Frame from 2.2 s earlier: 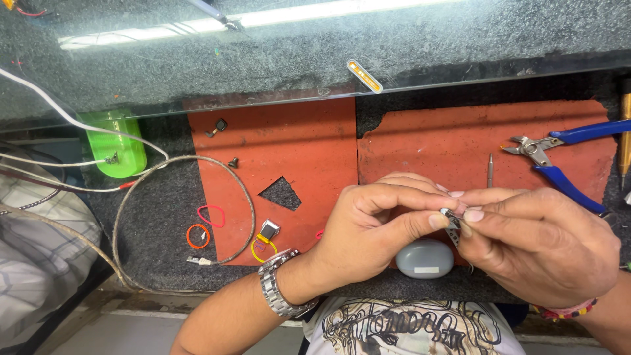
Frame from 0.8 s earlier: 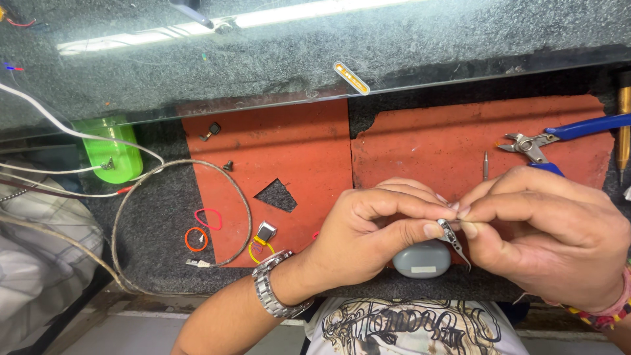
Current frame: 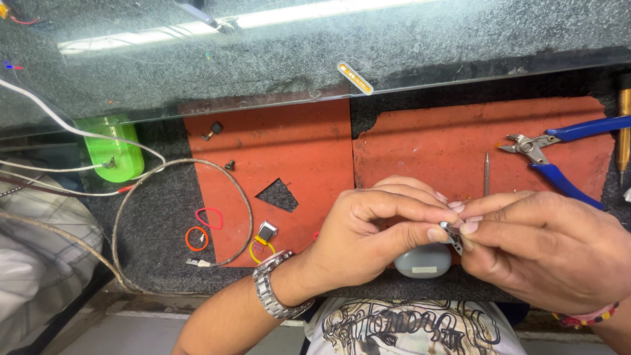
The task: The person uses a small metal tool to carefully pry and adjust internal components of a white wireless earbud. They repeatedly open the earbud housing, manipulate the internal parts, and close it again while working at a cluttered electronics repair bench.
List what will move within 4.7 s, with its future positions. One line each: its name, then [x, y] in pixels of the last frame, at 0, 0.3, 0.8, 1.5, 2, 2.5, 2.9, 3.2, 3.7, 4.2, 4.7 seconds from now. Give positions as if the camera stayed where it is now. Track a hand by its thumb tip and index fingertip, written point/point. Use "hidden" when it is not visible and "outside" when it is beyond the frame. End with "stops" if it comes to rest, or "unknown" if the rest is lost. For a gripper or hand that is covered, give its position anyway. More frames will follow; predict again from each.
opened pale blue-white earbud: [448, 230] [448, 229] [445, 227] [439, 229] [434, 229] [429, 226] [424, 221] [420, 228] [419, 228] [421, 222] [417, 218]
small thin metal blade: [456, 228] [455, 226] [453, 224] [445, 226] [442, 220] [438, 216] [435, 213] [433, 218] [433, 216] [430, 212] [427, 208]
left hand: [438, 239]/[444, 226] [437, 236]/[446, 224] [436, 233]/[445, 222] [432, 234]/[441, 220] [428, 228]/[443, 215] [424, 223]/[440, 214] [420, 216]/[433, 208] [418, 225]/[430, 221] [418, 223]/[431, 219] [417, 215]/[432, 208] [416, 213]/[427, 206]
right hand: [457, 236]/[470, 224] [455, 243]/[469, 223] [450, 230]/[466, 221] [456, 254]/[459, 226] [458, 226]/[458, 213] [447, 237]/[449, 215] [444, 212]/[443, 202] [446, 221]/[439, 215] [446, 219]/[442, 211] [437, 219]/[439, 207] [439, 211]/[432, 200]

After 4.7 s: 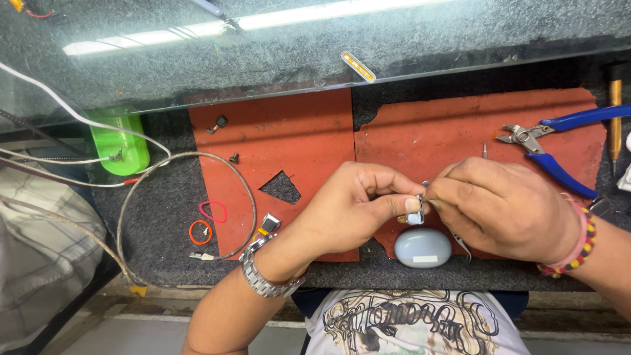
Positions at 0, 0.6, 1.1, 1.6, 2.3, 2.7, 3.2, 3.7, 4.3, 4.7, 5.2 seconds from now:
opened pale blue-white earbud: [417, 211] [412, 221] [416, 226] [418, 231] [431, 196] [431, 197] [429, 197] [430, 200] [430, 201] [436, 202] [424, 181]
small thin metal blade: [427, 199] [428, 207] [432, 210] [435, 218] [449, 191] [447, 201] [447, 205] [447, 207] [447, 215] [446, 220] [414, 245]
left hand: [416, 205]/[427, 199] [414, 215]/[423, 214] [418, 220]/[429, 219] [418, 226]/[429, 226] [416, 201]/[429, 189] [415, 202]/[427, 186] [412, 202]/[423, 188] [417, 206]/[423, 196] [416, 208]/[423, 199] [419, 218]/[425, 206] [405, 202]/[409, 195]
right hand: [438, 202]/[432, 191] [439, 212]/[431, 203] [443, 216]/[435, 208] [453, 225]/[439, 215] [455, 198]/[465, 181] [448, 209]/[461, 195] [447, 211]/[463, 197] [447, 211]/[462, 200] [449, 221]/[463, 209] [446, 224]/[463, 218] [436, 249]/[434, 237]

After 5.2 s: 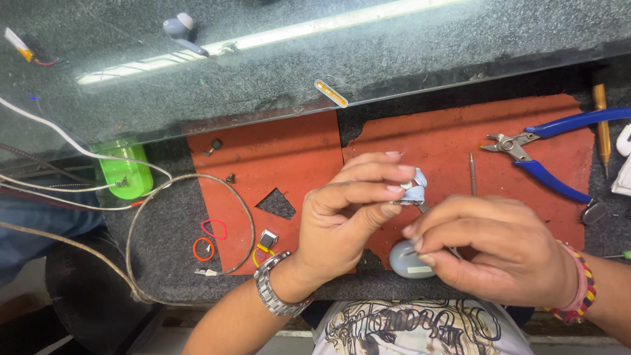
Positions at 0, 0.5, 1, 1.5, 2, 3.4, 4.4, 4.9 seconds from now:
opened pale blue-white earbud: [414, 190] [428, 184] [414, 190] [409, 198] [371, 232] hidden [412, 175] [421, 206]
small thin metal blade: [409, 253] [425, 222] [419, 213] [419, 216] [426, 200] [438, 149] [457, 180] [445, 214]
left hand: [397, 211]/[400, 204] [417, 226]/[417, 212] [406, 228]/[392, 186] [401, 213]/[414, 187] [398, 195]/[411, 171] [375, 250]/[370, 237] [399, 185]/[405, 167] [407, 219]/[409, 203]
right hand: [431, 256]/[428, 245] [446, 227]/[434, 217] [438, 219]/[434, 204] [434, 224]/[432, 208] [450, 208]/[438, 194] [458, 156]/[448, 143] [471, 185]/[471, 171] [455, 220]/[465, 205]

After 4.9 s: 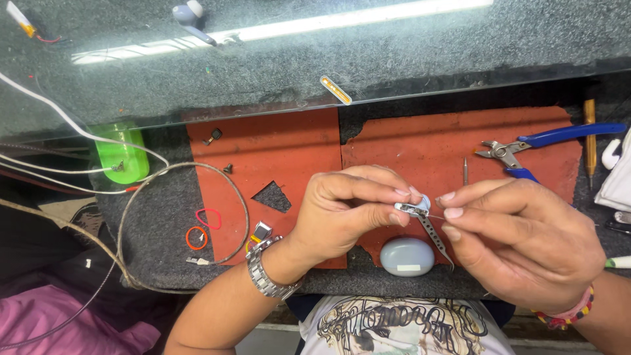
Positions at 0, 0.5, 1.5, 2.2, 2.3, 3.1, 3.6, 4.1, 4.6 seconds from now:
opened pale blue-white earbud: [414, 208] [419, 220] [421, 229] [423, 235] [424, 235] [418, 232] [416, 232] [415, 233] [415, 238]
small thin metal blade: [437, 217] [430, 231] [425, 238] [427, 240] [429, 242] [424, 241] [421, 244] [419, 249] [422, 254]
left hand: [400, 219]/[403, 204] [400, 236]/[404, 222] [402, 247]/[409, 236] [398, 253]/[408, 242] [399, 255]/[410, 245] [401, 253]/[405, 243] [399, 250]/[401, 241] [400, 250]/[399, 240] [404, 256]/[399, 246]
right hand: [447, 223]/[457, 209] [442, 245]/[442, 235] [439, 256]/[435, 242] [439, 259]/[434, 245] [437, 260]/[432, 246] [432, 268]/[426, 249] [444, 279]/[427, 251] [444, 279]/[427, 251] [440, 276]/[427, 256]

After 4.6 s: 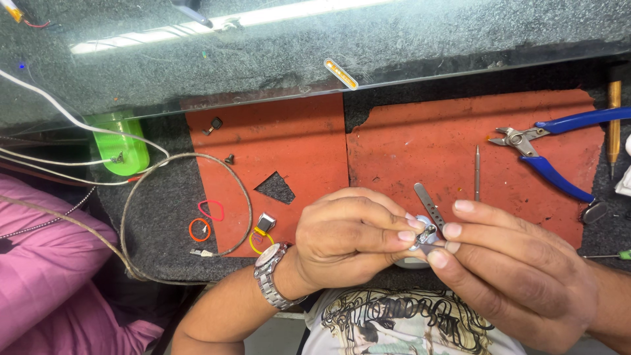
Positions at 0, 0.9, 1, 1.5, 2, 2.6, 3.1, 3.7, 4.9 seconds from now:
left hand: [412, 251]/[407, 240] [416, 247]/[410, 235] [416, 247]/[409, 235] [413, 246]/[413, 234] [413, 244]/[410, 233] [411, 247]/[405, 240] [409, 248]/[409, 237] [408, 251]/[415, 237] [411, 250]/[419, 245]

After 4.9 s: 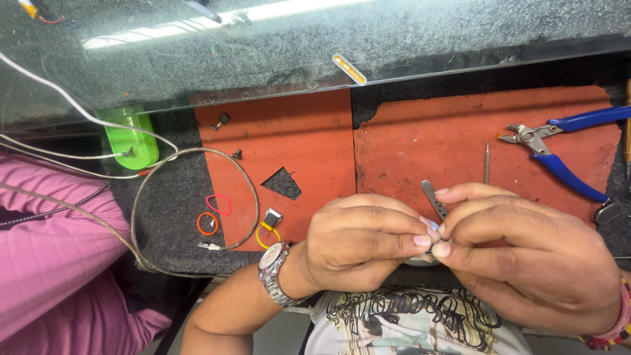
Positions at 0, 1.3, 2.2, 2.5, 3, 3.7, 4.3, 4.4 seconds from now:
opened pale blue-white earbud: [432, 231] [432, 225] [428, 211] [425, 208] [433, 223] [431, 225] [431, 218] [431, 217]
small thin metal blade: hidden [433, 234] [429, 216] [436, 219] [441, 219] [438, 221] stops
left hand: [418, 247]/[426, 243] [420, 232]/[415, 224] [414, 222]/[411, 214] [411, 218]/[411, 203] [417, 233]/[417, 216] [418, 238]/[424, 224] [417, 228]/[413, 219] [416, 227]/[414, 219]
right hand: [444, 266]/[439, 253] [442, 260]/[437, 240] [444, 246]/[433, 222] [447, 245]/[443, 225] [445, 239]/[440, 229] [446, 248]/[439, 231] [447, 257]/[433, 229] [446, 255]/[433, 229]

